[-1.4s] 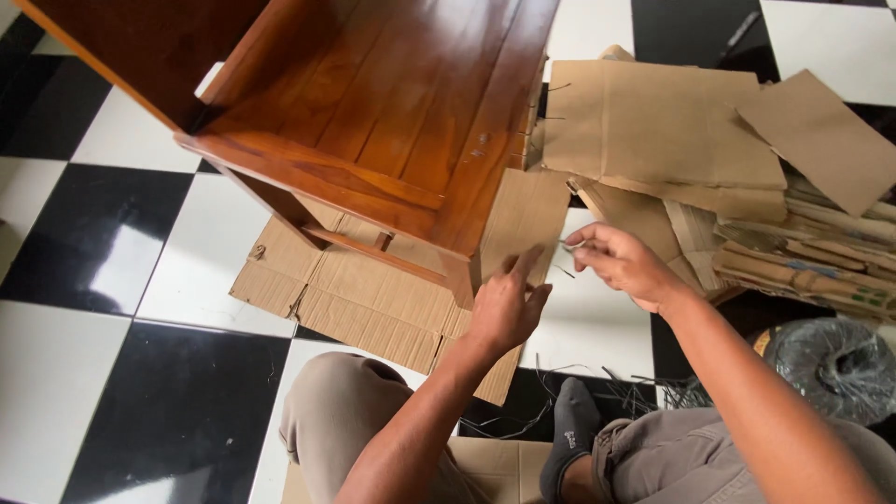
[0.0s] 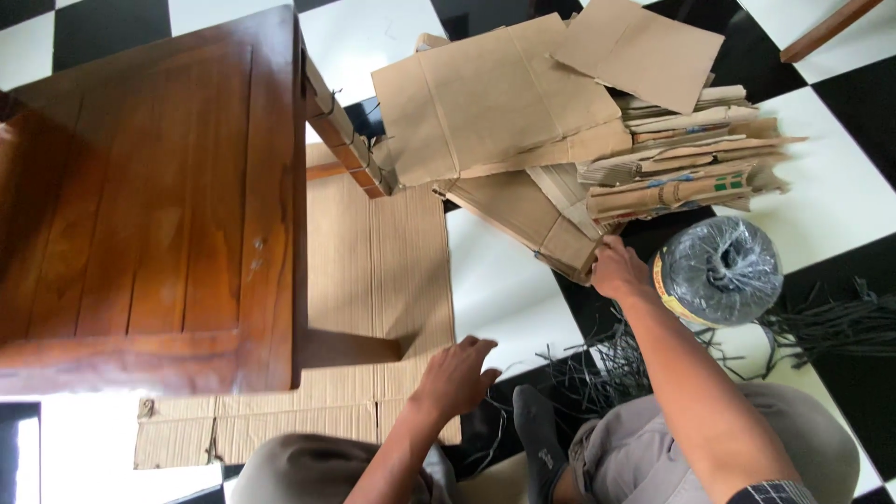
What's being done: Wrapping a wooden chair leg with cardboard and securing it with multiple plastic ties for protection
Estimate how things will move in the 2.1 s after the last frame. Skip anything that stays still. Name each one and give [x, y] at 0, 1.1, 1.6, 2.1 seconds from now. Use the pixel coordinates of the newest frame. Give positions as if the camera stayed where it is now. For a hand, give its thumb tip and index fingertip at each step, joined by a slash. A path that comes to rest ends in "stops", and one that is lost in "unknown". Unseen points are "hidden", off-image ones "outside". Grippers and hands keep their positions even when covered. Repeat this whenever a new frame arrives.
folded cardboard strip with green print: [672, 193] [553, 272] [554, 269] [563, 272]
left hand: [494, 372]/[491, 342] [479, 373]/[476, 348] [464, 380]/[461, 357] [465, 384]/[460, 363]
right hand: [595, 269]/[598, 258] [503, 344]/[506, 347] [527, 317]/[534, 312] [532, 323]/[531, 324]

